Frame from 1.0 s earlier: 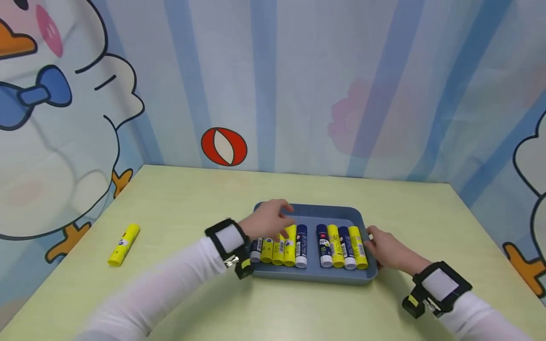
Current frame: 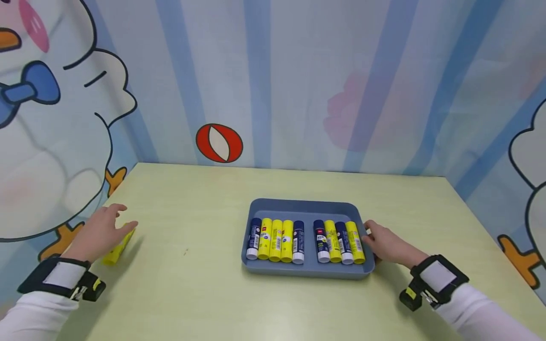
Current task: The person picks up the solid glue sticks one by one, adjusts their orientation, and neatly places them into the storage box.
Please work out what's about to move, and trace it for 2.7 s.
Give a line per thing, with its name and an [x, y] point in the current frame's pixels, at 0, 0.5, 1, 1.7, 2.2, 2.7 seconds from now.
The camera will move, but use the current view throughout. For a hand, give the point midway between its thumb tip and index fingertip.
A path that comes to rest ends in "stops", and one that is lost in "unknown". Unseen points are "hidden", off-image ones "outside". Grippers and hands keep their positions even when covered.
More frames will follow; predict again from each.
yellow glue stick: [120, 246] [121, 241] [124, 240] [156, 216] [203, 211] [254, 211]
left hand: [142, 214] [132, 237] [132, 238] [166, 209] [210, 195] [256, 196]

